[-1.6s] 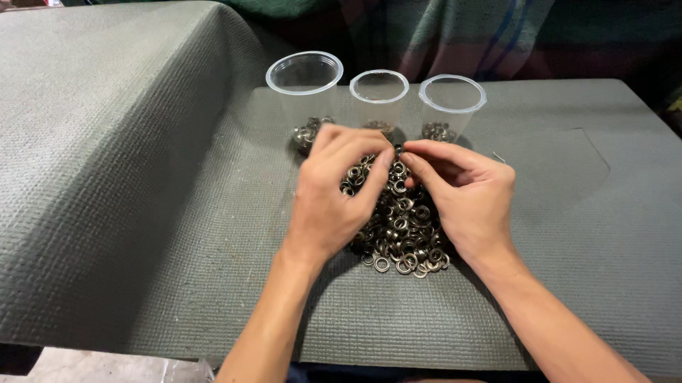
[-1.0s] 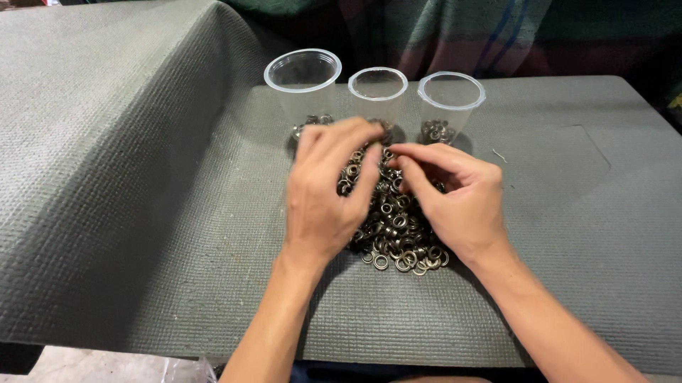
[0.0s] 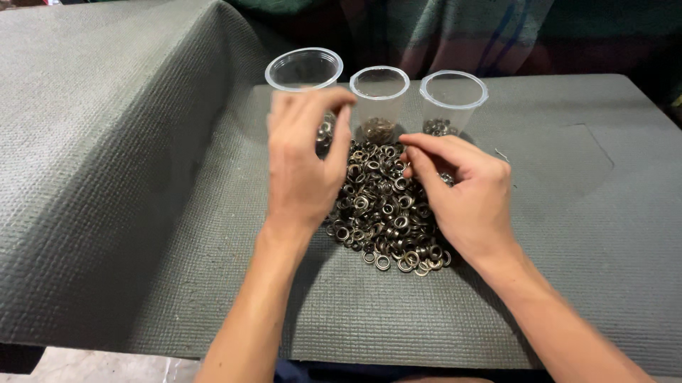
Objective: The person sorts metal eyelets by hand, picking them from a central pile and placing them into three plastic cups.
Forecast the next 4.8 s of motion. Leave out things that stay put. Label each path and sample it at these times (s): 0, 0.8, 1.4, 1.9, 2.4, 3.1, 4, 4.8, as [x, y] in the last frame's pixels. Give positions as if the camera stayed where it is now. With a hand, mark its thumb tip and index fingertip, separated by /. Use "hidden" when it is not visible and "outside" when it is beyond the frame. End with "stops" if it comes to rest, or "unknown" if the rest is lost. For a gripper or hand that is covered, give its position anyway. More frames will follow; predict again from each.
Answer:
small metal eyelet: hidden hidden hidden [390, 166] [387, 165] [383, 155] [380, 155] [389, 76]
left hand: [345, 111]/[356, 103] [392, 175]/[390, 161] [378, 169]/[384, 163] [379, 173]/[384, 167] [383, 174]/[386, 168] [377, 165]/[381, 159] [375, 162]/[380, 159] [348, 146]/[355, 143]
right hand: [409, 151]/[401, 140] [425, 178]/[431, 168] [416, 171]/[393, 145] [398, 174]/[391, 157] [393, 170]/[383, 158] [383, 163]/[384, 144] [383, 163]/[382, 147] [389, 77]/[382, 82]

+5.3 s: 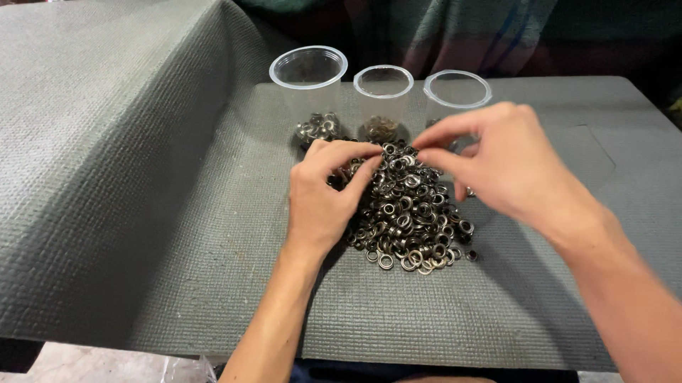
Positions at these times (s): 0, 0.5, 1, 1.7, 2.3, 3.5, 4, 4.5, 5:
thin silver eyelet ring: hidden [406, 163] [408, 157] [412, 150] [395, 78] hidden hidden hidden hidden
thin metal eyelet ring: hidden hidden hidden hidden hidden [406, 121] [395, 86] hidden hidden
thin metal eyelet ring: hidden hidden hidden hidden hidden [390, 143] [395, 147] [395, 142] [407, 121]
left hand: [379, 158]/[382, 154] [396, 173]/[399, 166] [398, 172]/[402, 151] [405, 156]/[405, 152] [395, 157]/[391, 153] [387, 147]/[388, 146] [392, 153]/[388, 144] stops
right hand: [419, 159]/[412, 158] [417, 181]/[407, 177] [412, 161]/[414, 146] [416, 155]/[418, 147] [397, 79]/[396, 78] [407, 122]/[407, 113] [411, 88]/[398, 76] [403, 141]/[398, 124] [407, 124]/[408, 117]

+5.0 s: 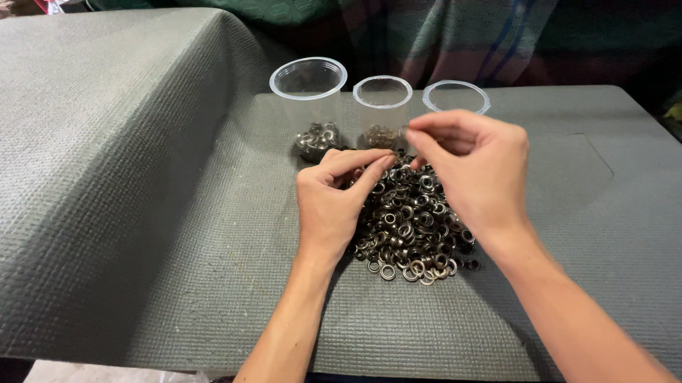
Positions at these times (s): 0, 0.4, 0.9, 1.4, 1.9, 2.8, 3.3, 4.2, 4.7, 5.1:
thin metal eyelet ring: [405, 132] [393, 91] hidden hidden hidden hidden hidden hidden hidden hidden
thin metal eyelet ring: hidden [391, 158] [388, 151] [387, 90] hidden hidden hidden hidden hidden hidden
left hand: [389, 161]/[391, 154] [390, 161]/[383, 146] [387, 154]/[386, 142] [379, 154]/[382, 148] [379, 159]/[378, 149] [398, 164]/[400, 159] [337, 92]/[342, 94] [396, 149]/[398, 138] [403, 185]/[397, 184] [402, 184]/[397, 186]
right hand: [404, 135]/[406, 127] [404, 98]/[388, 85] [396, 147]/[393, 130] [391, 86]/[386, 80] [393, 186]/[391, 165] [404, 164]/[401, 146] [420, 157]/[414, 144] [422, 162]/[411, 151] [447, 182]/[433, 177] [458, 205]/[464, 189]

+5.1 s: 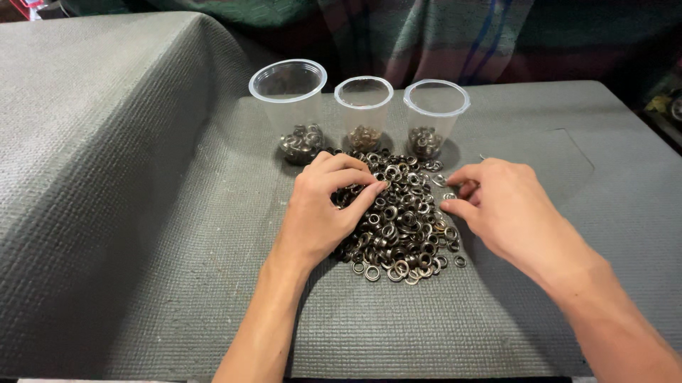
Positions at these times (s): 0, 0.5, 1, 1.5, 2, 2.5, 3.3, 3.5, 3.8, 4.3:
bronze eyelet ring: [449, 197] [440, 200] [442, 185] [392, 148] [393, 149] [393, 148] [379, 157] [379, 154] [372, 116] [366, 90]
left hand: [384, 185]/[379, 188] [382, 186]/[379, 188] [380, 182]/[376, 186] [387, 155]/[388, 145] [370, 154]/[370, 136] [374, 157]/[372, 146] [372, 160]/[372, 152] [373, 160]/[372, 149] [363, 150]/[356, 127] [348, 143]/[349, 134]
right hand: [442, 205]/[448, 188] [455, 205]/[454, 221] [450, 195]/[442, 187] [398, 158]/[398, 145] [399, 155]/[398, 144] [392, 155]/[394, 146] [391, 163]/[387, 158] [387, 161]/[384, 151] [377, 118]/[372, 111] [372, 91]/[359, 84]

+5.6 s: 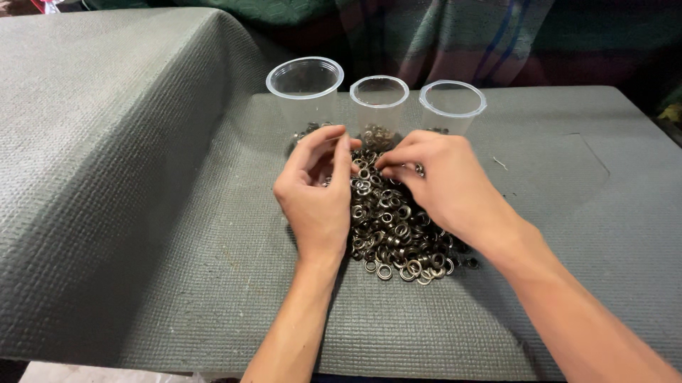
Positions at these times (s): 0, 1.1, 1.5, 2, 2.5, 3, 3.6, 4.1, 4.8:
left hand: [348, 140]/[347, 131] [388, 153]/[395, 152] [400, 158]/[404, 151] [319, 97]/[324, 88] [317, 96]/[328, 91] [351, 127]/[365, 117] [392, 156]/[400, 149] [389, 157]/[393, 145] [398, 156]/[403, 150]
right hand: [389, 172]/[376, 166] [400, 156]/[398, 140] [405, 153]/[405, 141] [413, 153]/[403, 142] [384, 171]/[375, 163] [379, 182]/[390, 176] [401, 161]/[396, 158] [403, 160]/[405, 146] [404, 160]/[401, 144]

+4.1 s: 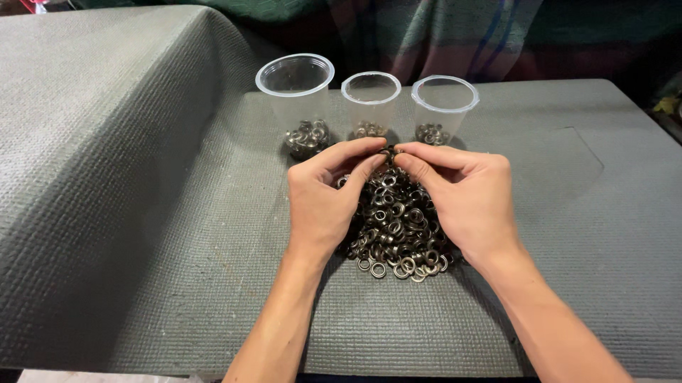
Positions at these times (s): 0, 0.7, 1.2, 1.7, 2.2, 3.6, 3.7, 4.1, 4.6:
small dark eyelet: [390, 152] [395, 153] [425, 123] hidden hidden hidden hidden hidden hidden
small metal eyelet ring: hidden hidden [386, 149] [385, 150] [392, 145] [381, 148] [382, 147] [390, 141] [373, 88]
left hand: [381, 154]/[385, 142] [390, 152]/[395, 147] [377, 152]/[382, 150] [377, 154]/[382, 152] [381, 155]/[388, 149] [371, 155]/[378, 141] [371, 155]/[379, 141] [364, 146]/[365, 139] [358, 144]/[356, 130]
right hand: [396, 157]/[397, 143] [396, 157]/[393, 140] [428, 127]/[431, 113] [433, 113]/[426, 104] [402, 148]/[401, 135] [389, 154]/[385, 146] [389, 153]/[386, 146] [394, 140]/[390, 134] [389, 88]/[369, 78]

